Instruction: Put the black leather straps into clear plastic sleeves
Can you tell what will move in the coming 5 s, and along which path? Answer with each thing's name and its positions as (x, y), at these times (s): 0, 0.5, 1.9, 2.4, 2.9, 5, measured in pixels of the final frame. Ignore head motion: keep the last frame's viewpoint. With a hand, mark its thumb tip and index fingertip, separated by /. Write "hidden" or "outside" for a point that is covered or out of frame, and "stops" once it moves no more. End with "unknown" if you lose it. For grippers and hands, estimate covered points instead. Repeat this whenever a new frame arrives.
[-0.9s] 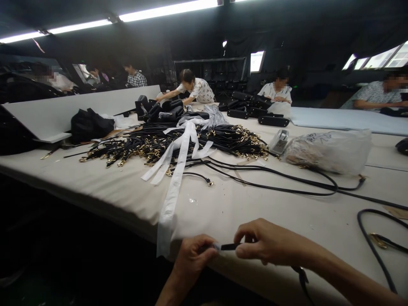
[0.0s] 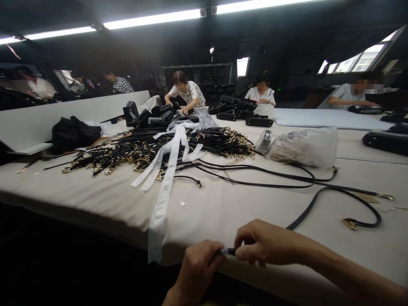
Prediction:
black leather strap with gold clasps: (300, 219) (294, 224) (240, 228) (203, 216) (130, 188) (236, 211)
clear plastic sleeve: (223, 252) (221, 261) hidden hidden outside (236, 211)
clear plastic sleeve: (164, 196) (164, 196) (164, 196) (164, 196) (164, 196) (170, 185)
left hand: (221, 259)/(226, 254) (226, 273)/(227, 263) unknown
right hand: (243, 257)/(241, 262) (259, 265)/(263, 269) (307, 218)/(313, 221) (253, 184)/(267, 180) unknown

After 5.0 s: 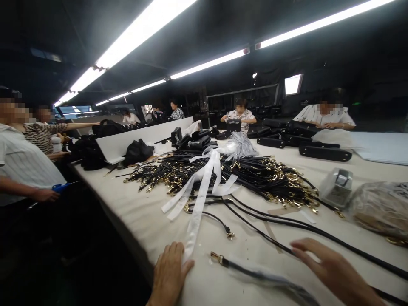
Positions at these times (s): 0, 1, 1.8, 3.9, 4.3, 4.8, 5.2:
black leather strap with gold clasps: (319, 233) (273, 243) (297, 246) outside hidden hidden hidden
clear plastic sleeve: (194, 223) (196, 209) (160, 258) outside outside outside outside
black leather strap with gold clasps: (274, 241) (267, 225) (339, 248) stops
left hand: (187, 258)/(187, 256) (178, 237)/(189, 226) (155, 256)/(162, 255) outside outside outside outside
right hand: (274, 245)/(273, 247) (277, 230)/(277, 234) (258, 217)/(258, 216) (269, 301)/outside outside outside outside

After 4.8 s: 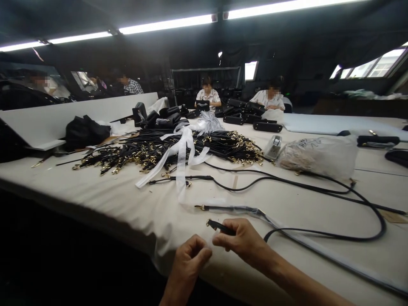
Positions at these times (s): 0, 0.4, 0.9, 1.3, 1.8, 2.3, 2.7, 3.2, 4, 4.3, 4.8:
black leather strap with gold clasps: (370, 238) (359, 235) (347, 231) (341, 231) (356, 231) (335, 230) (333, 232) (351, 232) (374, 226) (365, 222) (362, 221)
clear plastic sleeve: (208, 241) (201, 254) (209, 272) (203, 272) (195, 285) (199, 272) (199, 276) (215, 279) (239, 265) (259, 280) (285, 282)
left hand: (211, 248)/(205, 259) (196, 255)/(201, 271) (205, 267)/(210, 275) (199, 263)/(215, 275) (205, 275)/(207, 279) (213, 285)/(215, 286) (209, 290)/(210, 288) (213, 279)/(225, 291) (241, 259)/(241, 270) (264, 263)/(259, 278) (281, 283)/(289, 289)
right hand: (214, 238)/(223, 244) (236, 236)/(233, 263) (228, 255)/(225, 294) (228, 251)/(222, 288) (234, 270)/(245, 291) (236, 266)/(239, 297) (227, 273)/(231, 300) (233, 270)/(246, 290) (285, 281)/(286, 291) (288, 283)/(287, 281) (320, 289)/(312, 291)

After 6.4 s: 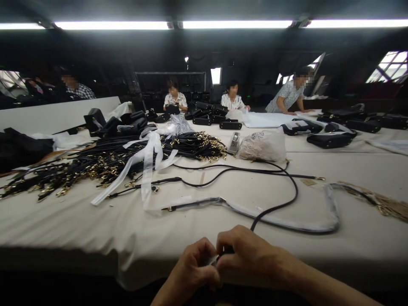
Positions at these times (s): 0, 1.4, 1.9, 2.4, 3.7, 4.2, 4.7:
black leather strap with gold clasps: (271, 210) (202, 231) (194, 208) outside hidden (185, 193) (185, 193)
clear plastic sleeve: (214, 262) hidden hidden (94, 291) hidden (205, 205) (205, 205)
right hand: (224, 266)/(222, 261) (224, 204)/(237, 205) (229, 131)/(242, 138) unknown

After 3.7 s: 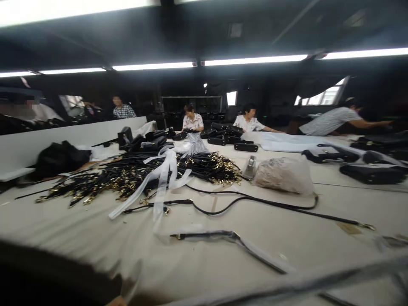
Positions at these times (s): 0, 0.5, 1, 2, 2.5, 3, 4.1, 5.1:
black leather strap with gold clasps: (245, 197) (245, 197) (245, 197) (225, 223) (222, 220) (237, 198) (241, 197) (243, 199)
clear plastic sleeve: (160, 196) (160, 196) (157, 202) (142, 215) (119, 256) outside (177, 283) (191, 273)

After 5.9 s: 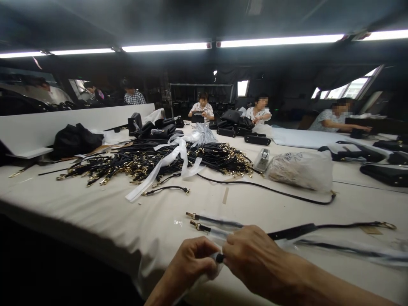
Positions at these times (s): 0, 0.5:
black leather strap with gold clasps: (290, 233) (287, 219)
clear plastic sleeve: (215, 262) (213, 251)
left hand: (214, 269)/(220, 257) (214, 253)/(207, 265)
right hand: (235, 258)/(234, 267) (230, 266)/(230, 262)

